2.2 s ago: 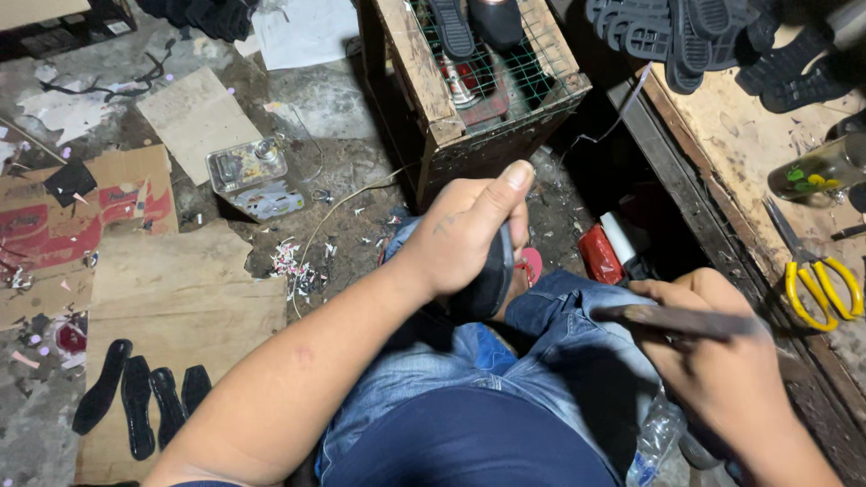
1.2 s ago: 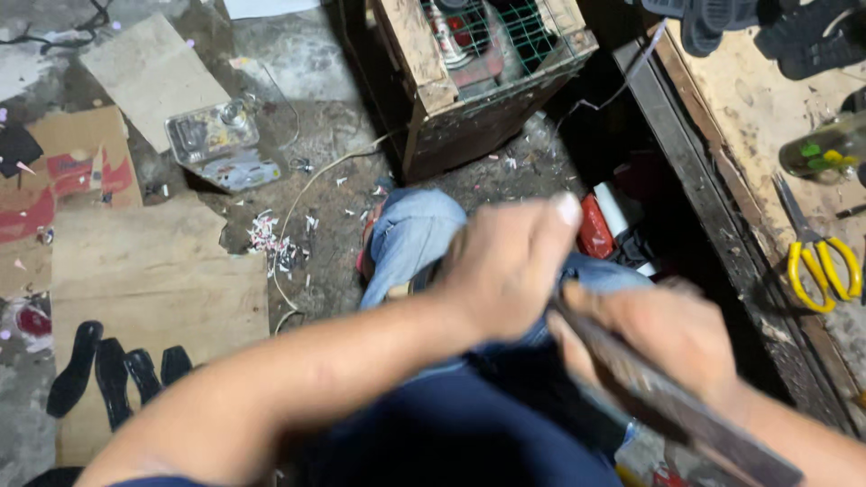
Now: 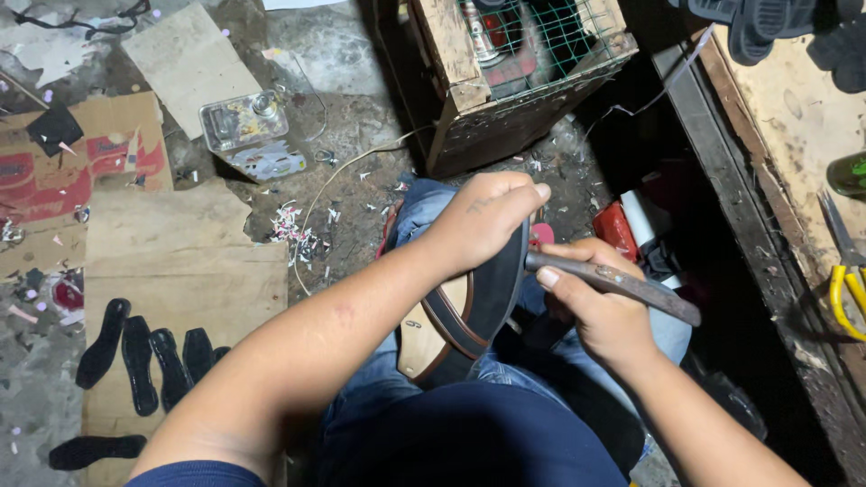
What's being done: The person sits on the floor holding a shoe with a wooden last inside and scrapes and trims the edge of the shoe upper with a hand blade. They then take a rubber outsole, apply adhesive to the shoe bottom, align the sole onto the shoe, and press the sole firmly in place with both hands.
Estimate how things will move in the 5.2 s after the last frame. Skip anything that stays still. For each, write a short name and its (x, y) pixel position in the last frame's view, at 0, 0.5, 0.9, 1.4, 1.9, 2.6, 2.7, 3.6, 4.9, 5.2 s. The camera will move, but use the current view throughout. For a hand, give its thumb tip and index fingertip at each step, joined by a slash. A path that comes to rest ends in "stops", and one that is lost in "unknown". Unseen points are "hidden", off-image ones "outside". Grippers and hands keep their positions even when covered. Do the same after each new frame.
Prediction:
black strap shoe on wooden last: (467, 308) (462, 305) (463, 301) (547, 287) (578, 301) (591, 312) (592, 311) (576, 323) (534, 326) (466, 262)
cobbler's hammer with wooden handle: (609, 280) (595, 254) (579, 325) (668, 317) (762, 415) (714, 425) (704, 428) (700, 440) (662, 348) (671, 326)
left hand: (545, 190)/(521, 222) (516, 207)/(505, 219) (515, 207)/(501, 220) (564, 333)/(568, 277) (608, 345)/(614, 303) (610, 344)/(622, 314) (607, 347)/(619, 314) (591, 364)/(595, 268) (567, 339)/(567, 288) (550, 354)/(563, 325)
right hand: (548, 277)/(548, 259) (523, 266)/(528, 255) (509, 324)/(527, 315) (670, 342)/(718, 292) (690, 395)/(744, 348) (637, 376)/(661, 337) (634, 378)/(661, 343) (615, 411)/(631, 396) (611, 356)/(613, 341) (605, 372)/(618, 352)

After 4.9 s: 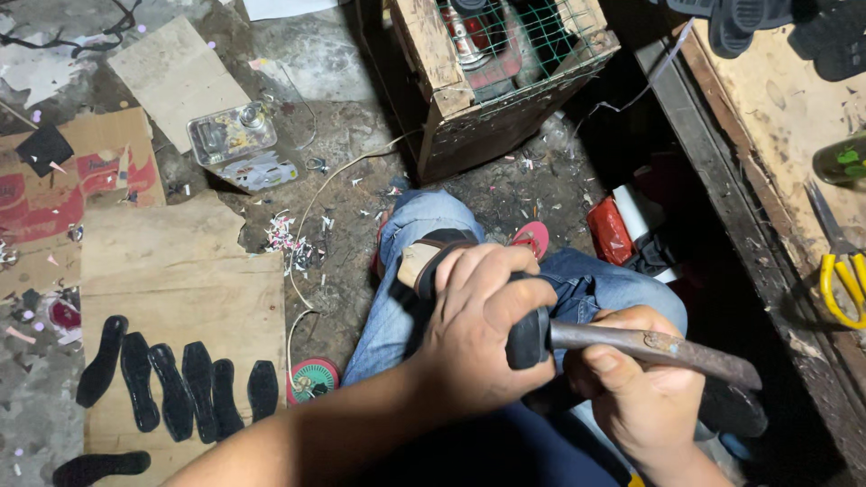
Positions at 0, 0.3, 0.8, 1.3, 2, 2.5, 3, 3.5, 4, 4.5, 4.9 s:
black strap shoe on wooden last: (521, 331) (452, 269) (482, 297) (435, 221) (433, 209) (435, 213) (418, 213) (423, 208) (416, 216) stops
cobbler's hammer with wooden handle: (652, 346) (661, 324) (624, 364) (586, 365) (541, 383) (562, 350) (565, 331) (557, 253) (662, 269) (547, 324) (538, 357)
left hand: (555, 342)/(552, 292) (540, 358)/(550, 328) (454, 328)/(418, 289) (463, 230)/(468, 237) (466, 228)/(462, 232) (464, 237)/(461, 218) (449, 243)/(440, 210) (457, 235)/(456, 208) (447, 248)/(428, 218) (453, 243)/(429, 216) (454, 240)/(428, 219)
right hand: (602, 356)/(603, 340) (597, 372)/(609, 351) (538, 371)/(589, 323) (524, 353)/(536, 320) (487, 351)/(507, 335) (495, 343)/(520, 339) (503, 327)/(519, 329) (505, 256)/(533, 268) (620, 292)/(666, 256) (521, 328)/(533, 280) (505, 345)/(512, 301)

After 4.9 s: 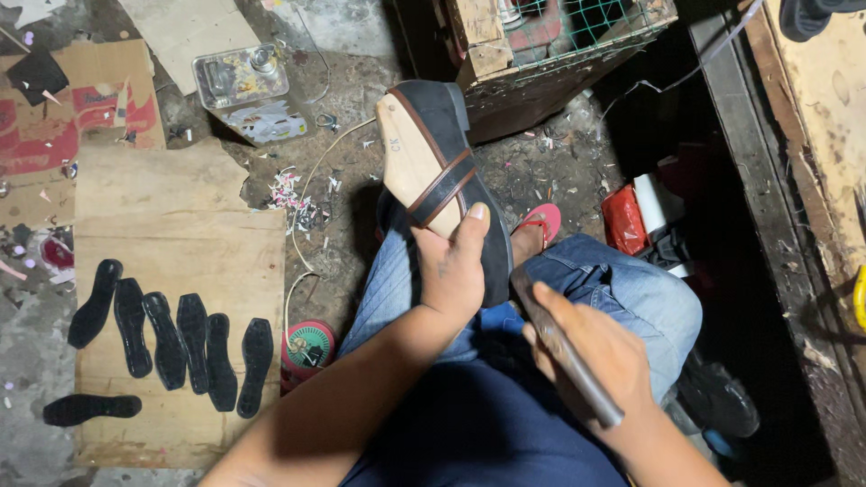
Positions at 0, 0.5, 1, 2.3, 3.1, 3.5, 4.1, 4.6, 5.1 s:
black strap shoe on wooden last: (442, 184) (443, 186) (438, 182) (445, 256) (444, 270) (560, 245) stops
cobbler's hammer with wooden handle: (562, 345) (550, 357) (555, 398) (561, 384) (591, 359) (676, 369) (655, 325) outside outside
left hand: (479, 213)/(451, 189) (481, 218)/(446, 187) (470, 205)/(447, 173) (442, 186)/(412, 162) (432, 190)/(383, 180) (514, 218)/(499, 188) (506, 209)/(499, 190) stops
right hand: (526, 329)/(541, 284) (530, 334)/(535, 286) (536, 388)/(516, 332) (521, 376)/(535, 328) (558, 366)/(573, 348) (625, 406)/(647, 386) (639, 377)/(659, 370) (795, 406)/(779, 403) (828, 477)/(793, 429)

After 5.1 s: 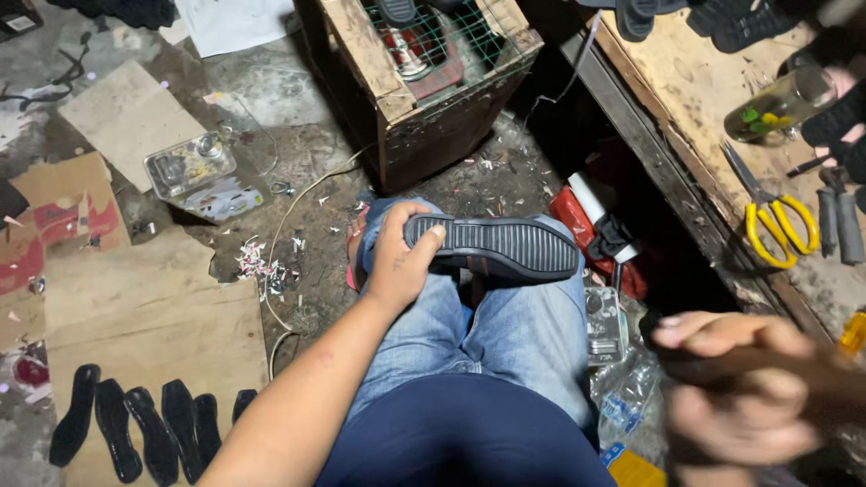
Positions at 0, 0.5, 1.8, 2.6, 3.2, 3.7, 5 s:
black strap shoe on wooden last: (492, 249) (493, 247) (529, 316) (523, 322) (462, 299) (472, 275) (489, 316)
cobbler's hammer with wooden handle: (771, 376) (727, 366) hidden hidden (583, 376) (663, 338) (606, 380)
left hand: (437, 233)/(426, 215) (422, 220)/(431, 215) (490, 297)/(494, 236) (514, 354)/(511, 244) (467, 347)/(477, 257) (483, 315)/(483, 237) (500, 346)/(500, 280)
right hand: (731, 385)/(702, 355) (619, 362)/(592, 327) (640, 362)/(576, 332) (608, 368)/(554, 321) (570, 401)/(593, 364) (628, 362)/(625, 317) (534, 358)/(582, 351)

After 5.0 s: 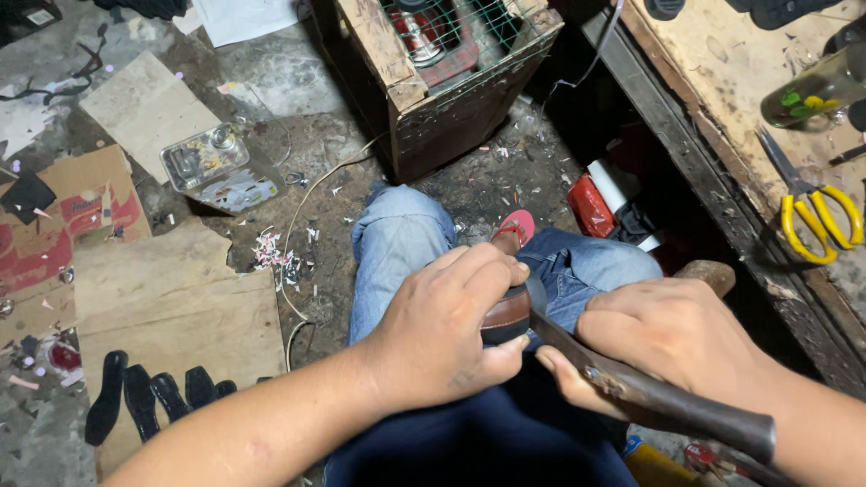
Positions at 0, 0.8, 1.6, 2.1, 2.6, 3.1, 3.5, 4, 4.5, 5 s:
black strap shoe on wooden last: (506, 314) (497, 333) (496, 354) (449, 267) (452, 280) (543, 288) (548, 267) (555, 293) (507, 235) (509, 267)
cobbler's hammer with wooden handle: (629, 383) (637, 391) (643, 409) (643, 320) (594, 371) (601, 376) (606, 381) (615, 389) stops
left hand: (517, 345)/(517, 277) (502, 370)/(514, 302) (501, 390)/(519, 324) (471, 305)/(457, 226) (479, 300)/(467, 229) (464, 232)/(484, 170) (430, 209)/(494, 160) (513, 323)/(551, 253) (504, 280)/(502, 224) (492, 289)/(457, 173)
right hand: (552, 358)/(604, 352) (559, 371)/(622, 370) (557, 387)/(624, 386) (589, 310)/(604, 294) (582, 387)/(602, 371) (603, 350)/(613, 290) (610, 342)/(653, 294) (656, 258)/(722, 191) (557, 281)/(542, 237) (513, 355)/(549, 266)

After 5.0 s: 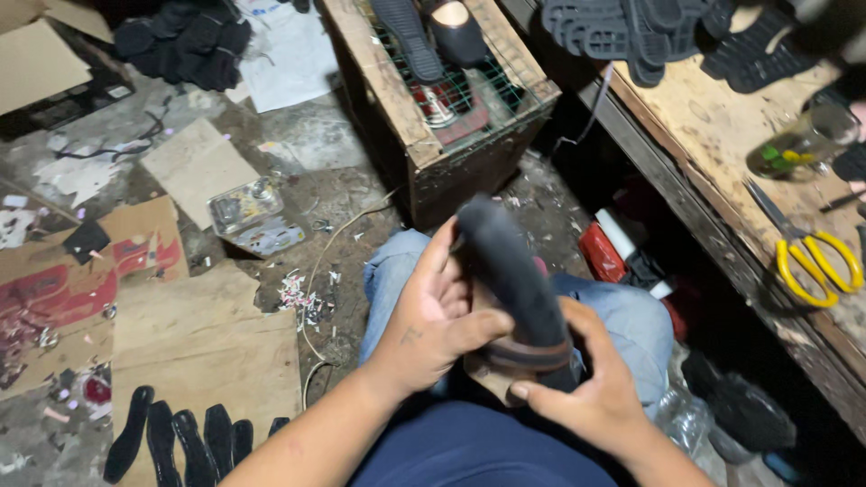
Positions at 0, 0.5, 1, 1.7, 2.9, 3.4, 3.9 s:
black strap shoe on wooden last: (514, 304) (509, 321) (504, 334) (498, 326) hidden hidden hidden
left hand: (496, 320)/(466, 221) (535, 351)/(497, 255) (521, 370)/(525, 276) (416, 223)/(424, 232) unknown
right hand: (521, 390)/(552, 305) (517, 393)/(534, 317) (540, 396)/(541, 343) (562, 415)/(570, 332) unknown

